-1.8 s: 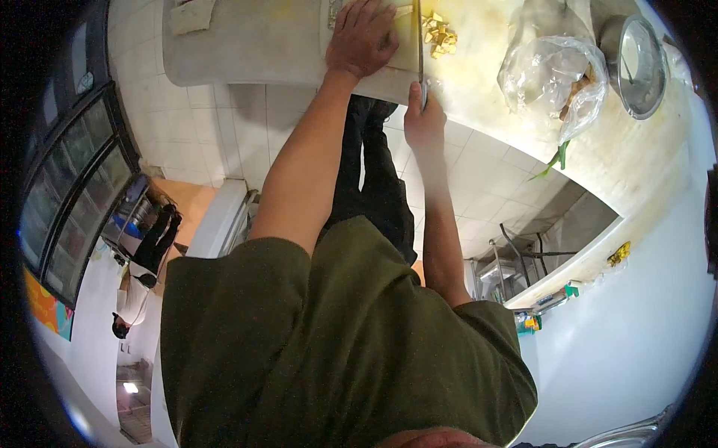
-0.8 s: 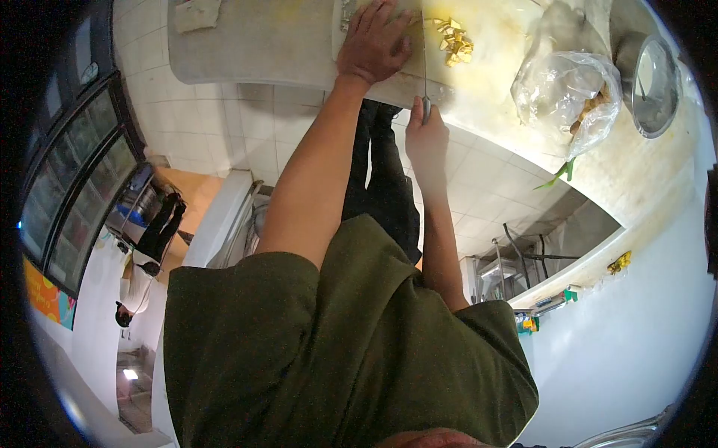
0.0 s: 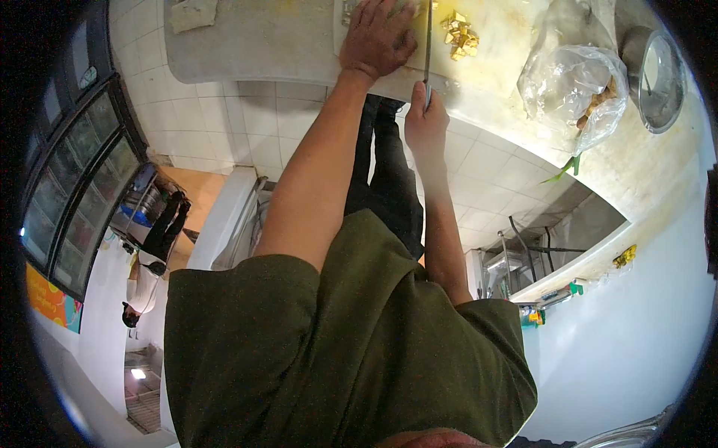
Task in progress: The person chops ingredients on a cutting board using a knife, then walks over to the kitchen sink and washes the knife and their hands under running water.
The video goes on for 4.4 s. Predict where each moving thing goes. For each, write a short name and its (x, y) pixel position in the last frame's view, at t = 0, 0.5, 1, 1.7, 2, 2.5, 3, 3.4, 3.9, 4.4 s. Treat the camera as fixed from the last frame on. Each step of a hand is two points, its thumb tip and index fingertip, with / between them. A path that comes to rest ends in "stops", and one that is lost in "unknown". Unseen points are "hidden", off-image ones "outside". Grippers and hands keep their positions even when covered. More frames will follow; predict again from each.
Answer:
steel kitchen knife: (429, 52) (421, 58) (423, 54) (419, 46) (423, 36) (419, 43) (417, 53) (430, 58) (414, 55) (412, 61)
right hand: (420, 85)/(417, 99) (410, 93)/(409, 107) (410, 92)/(406, 104) (407, 87)/(407, 100) (422, 75)/(420, 85) (409, 83)/(405, 97) (407, 86)/(408, 97) (413, 93)/(406, 104) (405, 89)/(401, 104) (399, 95)/(400, 107)

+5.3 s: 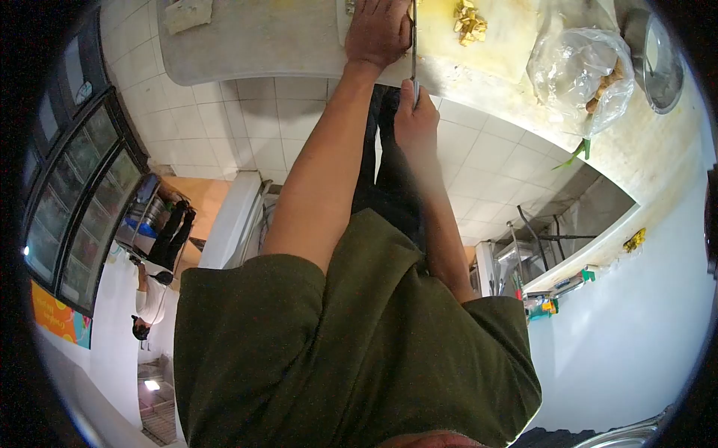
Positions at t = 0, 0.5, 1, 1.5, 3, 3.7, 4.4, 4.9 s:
steel kitchen knife: (414, 48) (412, 48) (424, 53) (410, 50) (409, 35) (413, 25) (403, 41) (401, 43)
peeled yellow ginger piece: hidden hidden (405, 6) (403, 12) (391, 8) (394, 8) (395, 16) (394, 21)
left hand: (407, 11)/outside (407, 10)/(408, 1) (398, 9)/(396, 2) (400, 7)/(395, 2) (396, 16)/(394, 11) (397, 18)/(395, 11) (393, 22)/(393, 15) (392, 27)/(392, 20)
right hand: (408, 83)/(406, 96) (403, 83)/(406, 94) (419, 94)/(416, 107) (406, 86)/(404, 96) (412, 87)/(417, 89) (410, 73)/(412, 80) (403, 86)/(407, 82) (397, 87)/(404, 89)

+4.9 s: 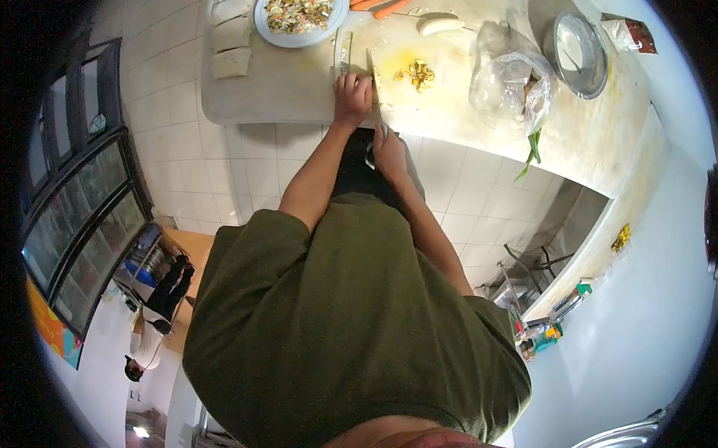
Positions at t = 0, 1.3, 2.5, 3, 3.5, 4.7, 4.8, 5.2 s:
steel kitchen knife: (377, 96) (377, 99) (399, 91) (378, 103) (380, 103) (437, 127) (442, 130) (464, 130)
peeled yellow ginger piece: (371, 81) (369, 74) (367, 74) (372, 79) (370, 80) (436, 104) (435, 100) (424, 109)
left hand: (370, 85)/(370, 80) (368, 84)/(364, 79) (367, 79)/(364, 73) (367, 85)/(364, 78) (365, 85)/(363, 79) (416, 82)/(383, 54) (414, 79)/(384, 55) (410, 90)/(394, 65)
right hand: (376, 127)/(382, 130) (378, 121)/(381, 133) (398, 121)/(400, 130) (381, 128)/(387, 137) (384, 134)/(394, 137) (438, 154)/(444, 149) (445, 162)/(450, 158) (466, 166)/(473, 162)

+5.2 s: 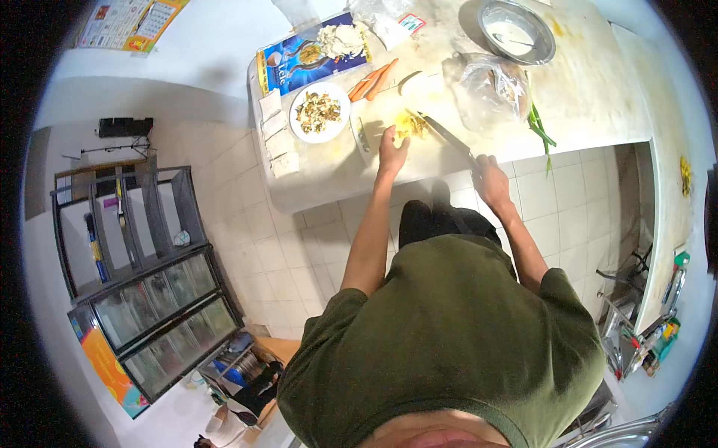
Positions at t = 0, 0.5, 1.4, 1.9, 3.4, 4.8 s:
steel kitchen knife: (453, 140) (457, 150) (447, 113) stops
left hand: (410, 137)/(392, 126) (397, 124)/(391, 126) (322, 158)/(328, 156) (338, 113)/(377, 109) (349, 152)/(395, 162) (428, 142)/(472, 155)
right hand: (476, 170)/(480, 165) (471, 182)/(478, 178) (395, 160)/(411, 146) (388, 119)/(413, 96) (350, 201)/(353, 159) (445, 178)/(450, 139)

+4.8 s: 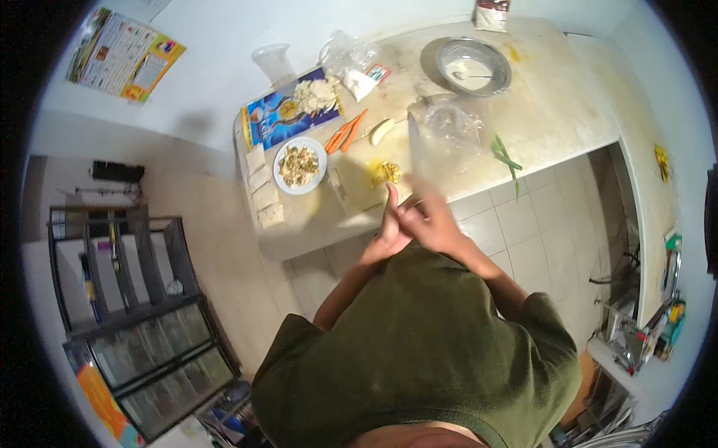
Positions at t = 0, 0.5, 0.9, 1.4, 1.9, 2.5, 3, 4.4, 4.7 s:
left hand: (391, 185)/(433, 191) (305, 281)/(331, 247) (340, 298)/(326, 241) (315, 362)/(346, 253) (380, 297)/(353, 259) (339, 246)/(377, 241) (331, 262)/(342, 282) (326, 209)/(318, 205) (366, 223)/(326, 220)
right hand: (404, 215)/(407, 180) (349, 249)/(341, 226) (360, 298)/(329, 236) (516, 358)/(391, 290) (490, 365)/(373, 295) (408, 249)/(399, 253) (428, 205)/(447, 207) stops

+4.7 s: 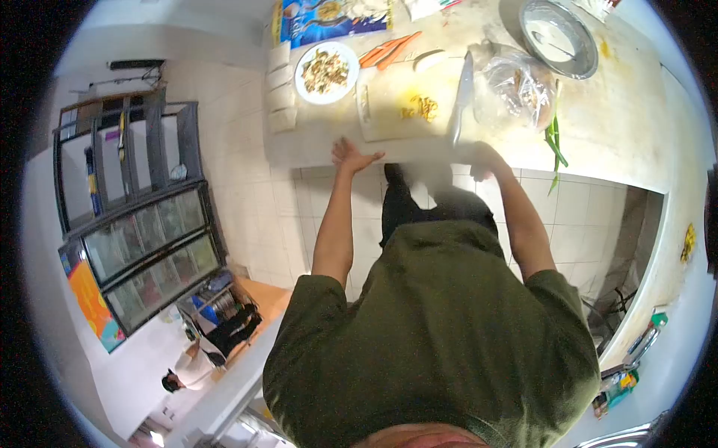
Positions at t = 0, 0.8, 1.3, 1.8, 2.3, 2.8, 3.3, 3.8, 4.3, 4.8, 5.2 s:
right hand: (456, 161)/(473, 170) (453, 152)/(468, 158) (454, 155)/(472, 167) (454, 155)/(474, 169) (454, 154)/(474, 169) (455, 155)/(474, 170) (454, 155)/(469, 164) (454, 156)/(470, 166) (454, 155)/(468, 165) (456, 154)/(470, 168) (447, 131)/(463, 130)

